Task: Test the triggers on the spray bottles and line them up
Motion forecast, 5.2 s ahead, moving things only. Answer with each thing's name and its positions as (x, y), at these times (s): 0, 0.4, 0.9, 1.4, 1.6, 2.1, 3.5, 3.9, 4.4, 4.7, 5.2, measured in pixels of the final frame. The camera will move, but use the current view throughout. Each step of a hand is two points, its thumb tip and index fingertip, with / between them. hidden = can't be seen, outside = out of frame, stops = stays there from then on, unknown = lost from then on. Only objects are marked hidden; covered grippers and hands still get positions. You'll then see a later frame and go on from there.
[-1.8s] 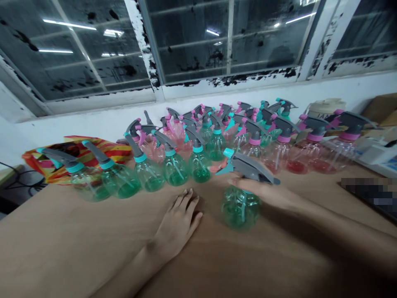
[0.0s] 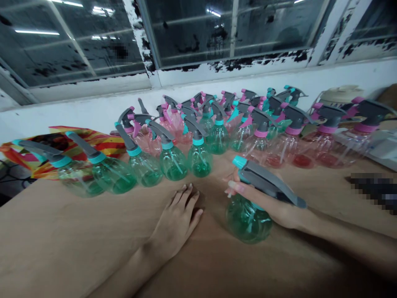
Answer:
green spray bottle: (253, 205) (253, 204) (252, 205) (251, 203) (252, 204) (251, 203) (253, 207) (253, 208) (249, 210) (249, 203) (231, 162)
right hand: (233, 187)/(229, 190) (232, 189)/(219, 172) (231, 186)/(237, 193) (230, 187)/(226, 180) (230, 187)/(226, 181) (231, 188)/(228, 184) (233, 182)/(232, 188) (233, 187)/(227, 181) (238, 198)/(240, 166) (250, 208)/(248, 175) (230, 157)/(234, 148)

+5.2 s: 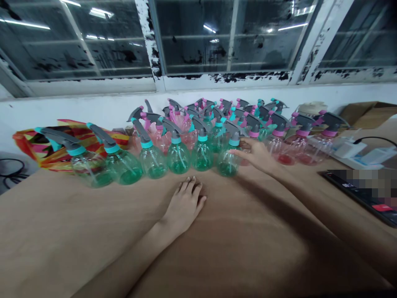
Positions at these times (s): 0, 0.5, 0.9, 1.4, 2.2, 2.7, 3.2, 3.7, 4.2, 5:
green spray bottle: (231, 154) (227, 149) (229, 146) stops
pink spray bottle: (252, 138) (252, 138) (252, 138) (253, 140) (276, 168) (294, 197) (290, 189) (274, 185) (274, 183) (267, 178)
right hand: (230, 151)/(232, 144) (226, 146)/(228, 142) (233, 144)/(236, 133) (257, 138)/(262, 134) (271, 173)/(276, 164) (286, 200)/(261, 170) (261, 175)/(246, 160) (255, 172)/(242, 161) (251, 180)/(243, 175) (243, 177)/(232, 166)

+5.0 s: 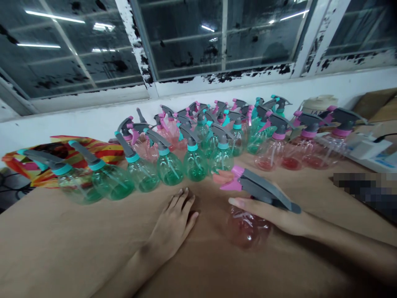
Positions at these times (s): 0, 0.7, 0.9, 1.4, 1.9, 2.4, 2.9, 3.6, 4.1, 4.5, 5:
right hand: (231, 201)/(218, 187) (231, 202)/(226, 195) (237, 197)/(239, 203) (245, 199)/(250, 207) (236, 198)/(232, 195) (237, 198)/(225, 192) (246, 208)/(255, 217) (240, 206)/(239, 204) (238, 206)/(223, 190) (243, 203)/(251, 212) (241, 198)/(241, 204)

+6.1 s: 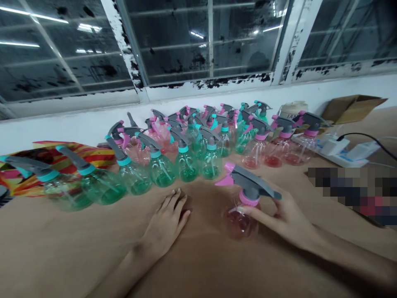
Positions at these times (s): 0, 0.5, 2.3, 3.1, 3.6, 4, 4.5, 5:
pink spray bottle: (245, 208) (243, 159) (235, 152) stops
pink spray bottle: (257, 147) (257, 147) (265, 154) (266, 236) (259, 237) (235, 203) (236, 186) (237, 187)
left hand: (187, 210)/(185, 196) (186, 210)/(185, 196) (186, 211)/(185, 196) (186, 211)/(184, 197) (186, 211)/(185, 197) (187, 210)/(186, 196) (194, 212)/(190, 197) (199, 214)/(195, 196)
right hand: (242, 209)/(241, 196) (240, 155)/(244, 156) (263, 154)/(271, 151) (268, 259)/(253, 207) (239, 219)/(228, 202) (220, 190)/(211, 180) (224, 176)/(217, 172) (225, 176)/(221, 175)

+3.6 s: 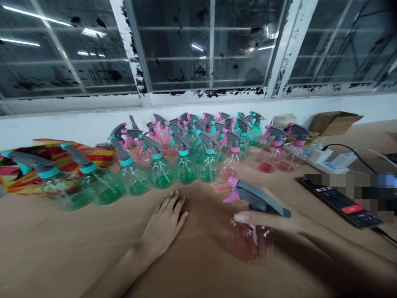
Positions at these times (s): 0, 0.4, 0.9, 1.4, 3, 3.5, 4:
pink spray bottle: (254, 225) (232, 194) (232, 180) (232, 180) (233, 187) stops
left hand: (185, 212)/(184, 199) (186, 211)/(185, 198) (192, 213)/(189, 198) (197, 216)/(194, 198) (192, 212)/(190, 197) stops
right hand: (237, 214)/(227, 199) (219, 190)/(211, 180) (223, 177)/(217, 174) (224, 177)/(220, 176) (227, 185)/(224, 188) (228, 183)/(232, 193) (224, 188)/(224, 188)

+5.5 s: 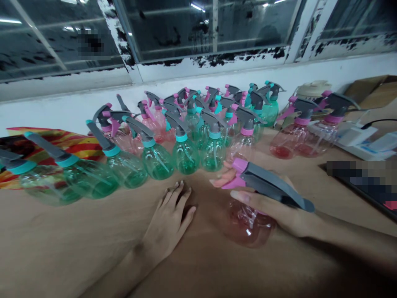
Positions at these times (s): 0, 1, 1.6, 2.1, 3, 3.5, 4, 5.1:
pink spray bottle: (255, 209) (255, 207) (257, 214) (257, 216) (255, 218) (247, 212) hidden (269, 137)
right hand: (236, 195)/(237, 201) (234, 195)/(221, 173) (235, 195)/(240, 204) (240, 206)/(225, 191) (257, 232)/(256, 210) (239, 240)/(243, 206) unknown

